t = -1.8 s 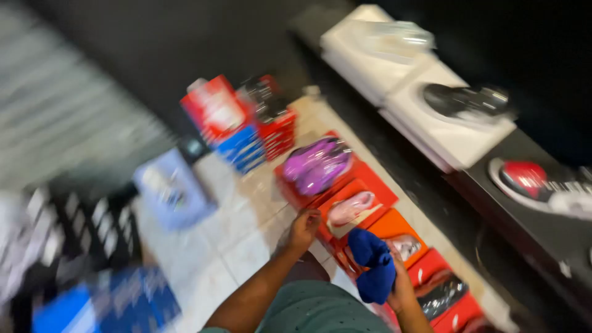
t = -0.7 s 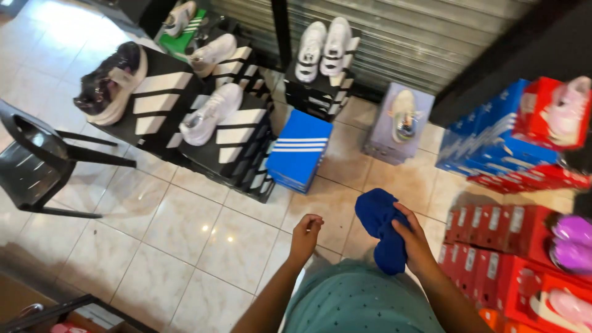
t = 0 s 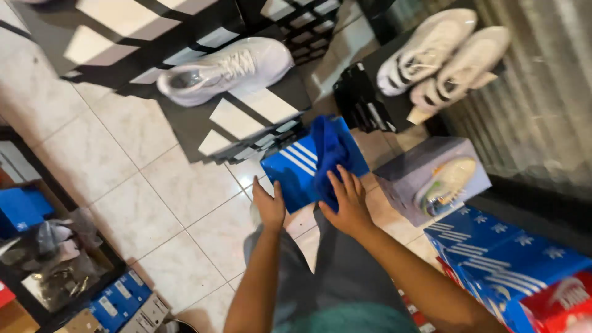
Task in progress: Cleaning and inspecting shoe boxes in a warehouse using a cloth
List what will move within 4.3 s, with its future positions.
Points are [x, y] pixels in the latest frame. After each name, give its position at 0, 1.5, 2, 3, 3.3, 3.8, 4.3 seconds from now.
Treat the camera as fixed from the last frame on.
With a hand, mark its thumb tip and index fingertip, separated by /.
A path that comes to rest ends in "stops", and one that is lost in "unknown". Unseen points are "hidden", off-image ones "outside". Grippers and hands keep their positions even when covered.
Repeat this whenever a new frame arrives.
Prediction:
dark blue cloth: [327, 159] [336, 132] [339, 148] [359, 156] [339, 146] [345, 144] [362, 183]
blue shoe box with white stripes: [310, 165] [310, 165] [308, 165] [312, 164] [313, 160] [321, 155] [325, 159]
left hand: [275, 182]/[254, 176] [270, 169]/[256, 164] [267, 175]/[261, 166] [273, 164]/[259, 164] [277, 166]/[258, 166] [280, 161]/[268, 163] [281, 163]/[253, 166]
right hand: [321, 204]/[329, 173] [314, 135]/[315, 133] [327, 166]/[322, 147] [331, 189]/[345, 165] [330, 133]/[337, 117] [337, 131]/[343, 117] [370, 179]/[371, 172]

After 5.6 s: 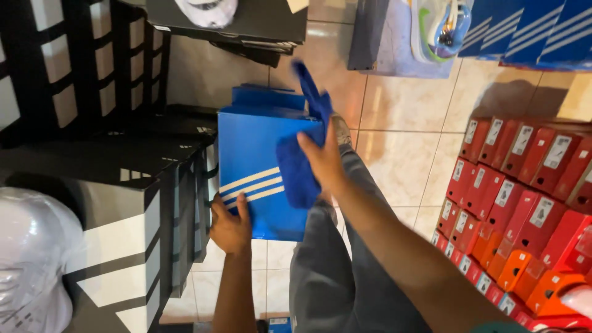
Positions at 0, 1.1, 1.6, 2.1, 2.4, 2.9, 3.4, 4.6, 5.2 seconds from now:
dark blue cloth: [302, 153] [271, 249] [232, 222] [251, 218] [274, 236] [262, 253] [267, 191] [188, 164] [212, 177]
blue shoe box with white stripes: [266, 176] [257, 178] [252, 182] [252, 184] [249, 189] [206, 221] [222, 215] [222, 192] [228, 185]
left hand: [245, 195]/[219, 195] [281, 266]/[278, 262] [234, 222]/[237, 207] [245, 220]/[263, 209] [267, 236]/[276, 226] [268, 298]/[267, 265] [221, 305]/[211, 294] [184, 302]/[181, 267] [203, 295]/[199, 270]
right hand: [289, 134]/[319, 108] [300, 222]/[283, 213] [267, 164]/[235, 104] [260, 179]/[233, 114] [260, 180]/[236, 110] [242, 127]/[234, 115] [265, 193]/[255, 143] [203, 225]/[179, 198] [208, 188]/[213, 145]

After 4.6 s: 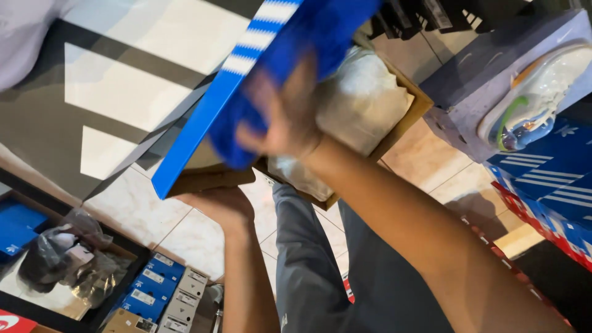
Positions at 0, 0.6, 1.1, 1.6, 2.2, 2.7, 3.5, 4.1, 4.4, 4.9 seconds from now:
dark blue cloth: [291, 60] [305, 93] [264, 107] [282, 127] [284, 70] [295, 110] [397, 247] [362, 224] [404, 272] [449, 291]
blue shoe box with white stripes: [301, 116] [301, 114] [302, 114] [310, 105] [301, 109] [304, 103] [362, 125] [348, 136] [410, 178] [559, 227]
left hand: [175, 193]/[187, 155] [188, 199]/[195, 171] [192, 210]/[207, 181] [194, 216]/[210, 191] [198, 210]/[225, 186] [202, 241]/[250, 204] [292, 186]/[297, 178] [332, 148]/[297, 118] [354, 181]/[350, 159] [547, 225]/[525, 185]
right hand: [242, 132]/[259, 86] [291, 100]/[336, 65] [233, 186]/[214, 160] [272, 170]/[252, 156] [242, 126]/[261, 71] [265, 160]/[268, 130] [399, 240]/[385, 214] [351, 197]/[352, 169] [410, 248]/[400, 209] [483, 293]/[465, 266]

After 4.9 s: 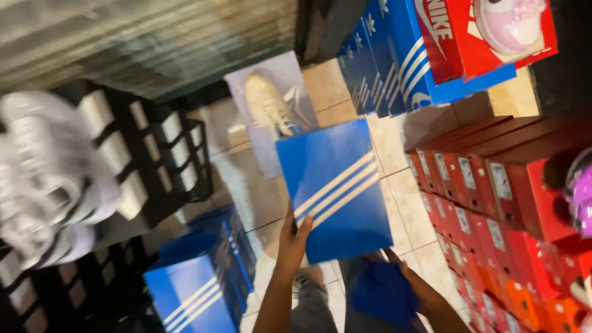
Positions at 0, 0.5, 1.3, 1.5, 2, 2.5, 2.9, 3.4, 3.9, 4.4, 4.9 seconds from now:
dark blue cloth: [381, 294] [376, 165] [364, 128] [358, 124] [352, 131] [342, 134] [334, 111] [350, 162] [302, 247] [347, 206] [348, 164]
blue shoe box with white stripes: [335, 191] [357, 101] [342, 84] [337, 83] [326, 85] [325, 92] [319, 80] [327, 85] stops
left hand: [309, 219]/[291, 198] [347, 126]/[329, 122] [345, 119]/[319, 119] [343, 120]/[316, 124] [345, 117]/[328, 122] [343, 127]/[333, 132] [341, 106]/[329, 117] [349, 167]/[341, 158] [306, 261]/[307, 253] [338, 216]/[337, 205] [338, 167]/[340, 156]
right hand: [402, 262]/[383, 247] [378, 137]/[371, 143] [361, 108]/[359, 115] [355, 104]/[356, 112] [349, 116]/[348, 122] [347, 117]/[344, 124] [341, 101]/[335, 105] [361, 149]/[353, 152] [310, 247]/[321, 229] [358, 192]/[356, 182] [323, 123]/[325, 101]

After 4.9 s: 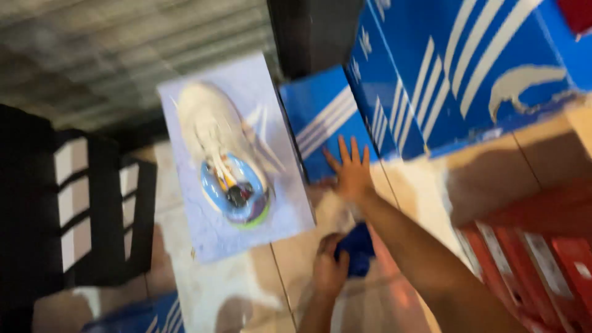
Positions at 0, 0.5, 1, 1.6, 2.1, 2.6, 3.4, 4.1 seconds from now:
dark blue cloth: [357, 250] [354, 258] outside outside outside outside [434, 250] [418, 251]
blue shoe box with white stripes: [326, 122] [327, 127] [331, 146] stops
blue shoe box with white stripes: [120, 326] [120, 326] [120, 326] outside outside outside [379, 256] [374, 268]
left hand: [341, 253]/[344, 235] [338, 258]/[340, 241] outside outside outside outside [350, 253]/[322, 234] [328, 262]/[319, 249]
right hand: [320, 180]/[323, 148] [320, 181]/[324, 150] [346, 246]/[335, 238] outside outside outside [436, 261]/[454, 236] [381, 246]/[387, 231]

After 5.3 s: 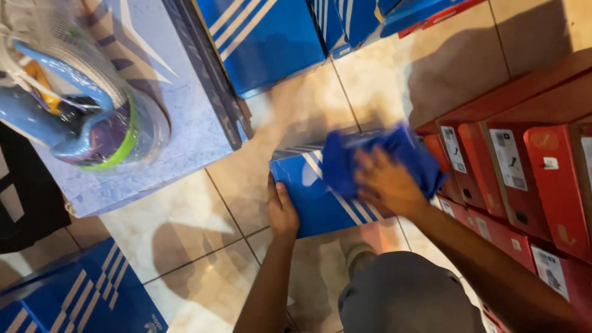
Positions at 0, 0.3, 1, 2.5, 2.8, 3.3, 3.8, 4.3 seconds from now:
dark blue cloth: [379, 165] [343, 196] [373, 172] [359, 184] [349, 147] [297, 173] [320, 182] [372, 183]
blue shoe box with white stripes: [331, 190] [338, 180] [330, 184] [338, 174] [330, 179] [339, 173] [341, 168] [335, 176]
left hand: [276, 182]/[268, 171] [280, 188]/[278, 180] [278, 175]/[274, 167] [285, 169]/[268, 166] [282, 166]/[266, 164] [274, 177]/[263, 167] [282, 176]/[260, 174] [325, 166]/[302, 151]
right hand: [353, 196]/[348, 176] [316, 236]/[311, 221] [328, 193]/[321, 164] [389, 169]/[388, 163] [366, 137]/[377, 101] [276, 163]/[282, 150] [327, 209]/[308, 179] [366, 176]/[408, 157]

